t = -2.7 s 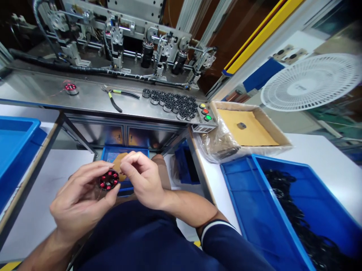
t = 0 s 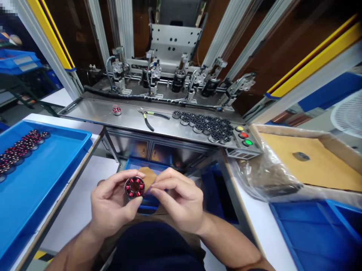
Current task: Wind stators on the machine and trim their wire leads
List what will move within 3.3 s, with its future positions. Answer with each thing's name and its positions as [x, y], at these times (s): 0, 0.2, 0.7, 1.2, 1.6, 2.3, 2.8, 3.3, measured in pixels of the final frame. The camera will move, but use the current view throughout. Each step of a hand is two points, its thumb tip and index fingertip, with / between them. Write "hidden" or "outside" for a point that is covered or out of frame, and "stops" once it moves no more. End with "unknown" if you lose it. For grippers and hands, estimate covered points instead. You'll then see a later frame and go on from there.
stator with red windings: [135, 187] [137, 188] [145, 198] [146, 195] [142, 191] [145, 183] [146, 176] [145, 188]
left hand: [141, 193]/[138, 175] [142, 193]/[138, 174] [150, 207]/[149, 182] [153, 211]/[150, 182] [151, 199]/[142, 178] [140, 190]/[147, 178] [138, 190]/[150, 171] [123, 196]/[139, 170]
right hand: [151, 190]/[150, 194] [151, 198]/[150, 203] [150, 221]/[146, 203] [167, 214]/[157, 209] [162, 199]/[157, 196] [159, 182]/[155, 189] [159, 178]/[158, 186] [160, 186]/[157, 192]

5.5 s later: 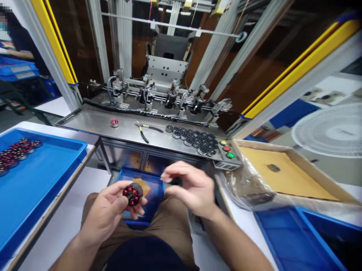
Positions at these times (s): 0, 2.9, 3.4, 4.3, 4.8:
stator with red windings: [132, 194] [130, 202] [126, 179] [138, 190] [139, 192]
left hand: [128, 199]/[138, 190] [131, 214]/[133, 192] [126, 191]/[121, 177] [138, 200]/[138, 180] [139, 201]/[141, 184]
right hand: [161, 198]/[162, 180] [139, 192]/[134, 204] [129, 192]/[130, 201] [146, 206]/[147, 185] [158, 191]/[158, 197]

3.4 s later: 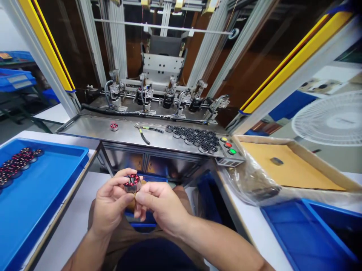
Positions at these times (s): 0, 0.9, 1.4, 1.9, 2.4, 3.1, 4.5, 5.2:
stator with red windings: [132, 184] [145, 193] [145, 196] [145, 203] [145, 209] [122, 194] [134, 186] [133, 188]
green and black wire cutters: [143, 130] [143, 130] [143, 130] [143, 130] [143, 130] [143, 130] [156, 212] [157, 216]
left hand: [133, 196]/[127, 182] [145, 204]/[144, 184] [146, 205]/[147, 188] unknown
right hand: [136, 196]/[138, 205] [154, 210]/[154, 188] [165, 193]/[165, 199] [151, 200]/[159, 204] [164, 190]/[172, 193] [146, 146]/[147, 136] [160, 235]/[148, 197] [160, 232]/[149, 203]

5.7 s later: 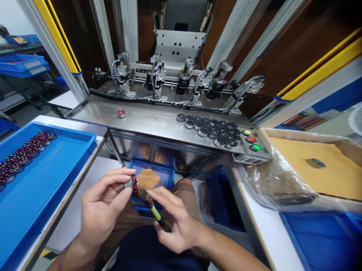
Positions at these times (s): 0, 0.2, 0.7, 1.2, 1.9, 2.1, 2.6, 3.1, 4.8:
stator with red windings: [131, 184] [132, 185] [132, 186] [135, 188] [138, 187] [136, 187] [133, 190] [132, 187] outside
green and black wire cutters: [154, 210] [153, 210] [153, 206] [154, 201] [169, 213] [165, 218] [157, 215] [164, 202] [146, 125]
left hand: [128, 187]/[129, 180] [130, 188]/[132, 181] [129, 191]/[131, 185] [130, 195]/[133, 188] [133, 195]/[141, 183] [130, 196]/[133, 183] [125, 199]/[125, 192] [128, 194]/[130, 189] outside
right hand: [160, 226]/[147, 193] [159, 224]/[147, 193] [158, 223]/[146, 190] [157, 218]/[147, 188] [184, 253]/[167, 204] [182, 262]/[165, 208] [173, 257]/[154, 204] [172, 233]/[161, 192] [148, 130]/[152, 127]

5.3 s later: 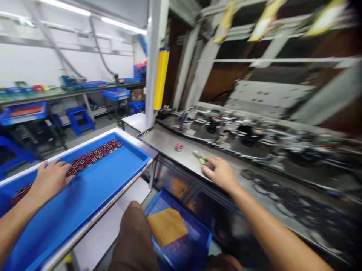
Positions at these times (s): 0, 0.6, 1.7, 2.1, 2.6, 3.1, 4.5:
stator with red windings: [179, 147] [179, 140] [205, 218] [201, 220] [201, 218] [208, 238] [200, 237]
green and black wire cutters: [204, 161] [203, 154] [209, 156] stops
left hand: [76, 172]/[70, 173] [180, 142]/[180, 138] [204, 227]/[205, 190] [197, 226]/[201, 195] [205, 230]/[200, 190] [213, 256]/[211, 209] [203, 246]/[214, 229]
right hand: [203, 166]/[203, 161] [200, 158]/[203, 155] [253, 269]/[239, 260] [199, 257]/[190, 251] outside/[191, 267] [227, 253]/[225, 263] [227, 247]/[227, 255]

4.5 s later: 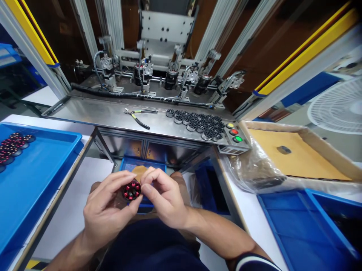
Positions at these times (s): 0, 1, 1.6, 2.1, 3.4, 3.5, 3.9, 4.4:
stator with red windings: [132, 190] [122, 185] [129, 188] [128, 192] [139, 195] [138, 196] [137, 194] [138, 190]
left hand: [136, 195]/[134, 179] [129, 188]/[123, 170] [134, 193]/[131, 174] [134, 197]/[132, 181] [148, 207]/[140, 182] [147, 204]/[137, 183] [147, 202]/[133, 182] [129, 198]/[145, 185]
right hand: [143, 187]/[147, 192] [136, 191]/[139, 189] [144, 186]/[146, 193] [143, 192]/[141, 195] [159, 209]/[154, 206] [158, 207]/[157, 204] [157, 200]/[150, 203] [152, 191]/[150, 199]

